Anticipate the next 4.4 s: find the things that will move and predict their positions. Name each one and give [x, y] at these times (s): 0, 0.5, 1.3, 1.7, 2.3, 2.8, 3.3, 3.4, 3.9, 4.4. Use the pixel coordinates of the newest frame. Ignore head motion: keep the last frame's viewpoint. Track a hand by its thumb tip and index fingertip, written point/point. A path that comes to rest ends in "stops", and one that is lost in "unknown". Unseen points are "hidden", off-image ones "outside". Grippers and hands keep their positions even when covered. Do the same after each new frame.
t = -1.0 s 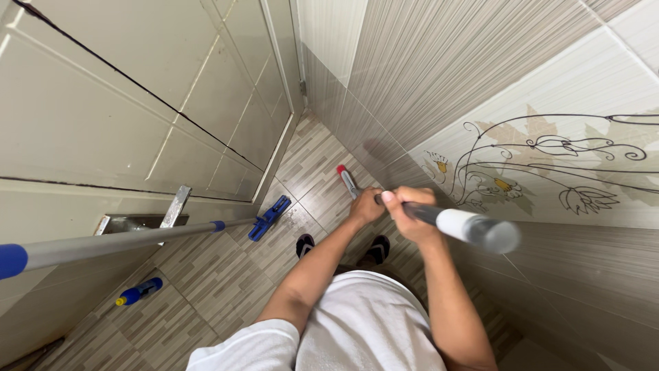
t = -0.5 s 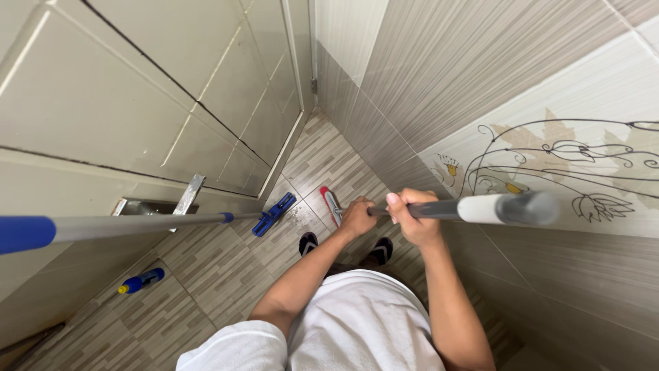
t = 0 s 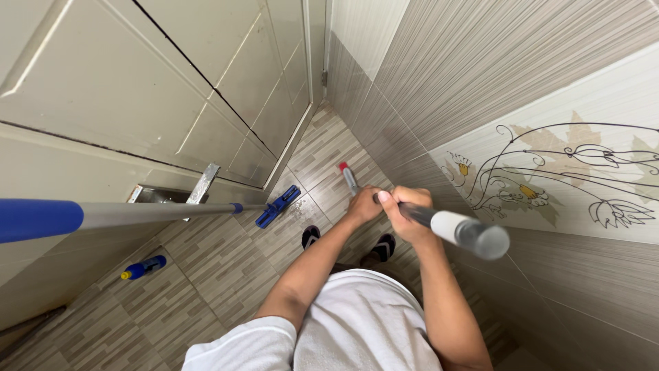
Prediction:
floor squeegee with red head and grey pole: [381, 200] [365, 202] [339, 183] [374, 161] [387, 148] [339, 139] [279, 127] [267, 125] [279, 122] [286, 108]
left hand: [386, 201]/[385, 196] [370, 205]/[370, 201] [346, 185]/[344, 181] [375, 168]/[374, 164] [387, 155]/[380, 155] [359, 145]/[339, 134] [317, 159]/[277, 131] [310, 159]/[264, 129] [295, 148]/[233, 123] [285, 133]/[231, 117]
right hand: [381, 193]/[394, 210] [364, 187]/[375, 204] [324, 166]/[339, 182] [366, 136]/[388, 150] [384, 118]/[404, 135] [320, 118]/[341, 130] [254, 130]/[270, 136] [242, 130]/[259, 130] [266, 101]/[286, 111] [260, 101]/[285, 110]

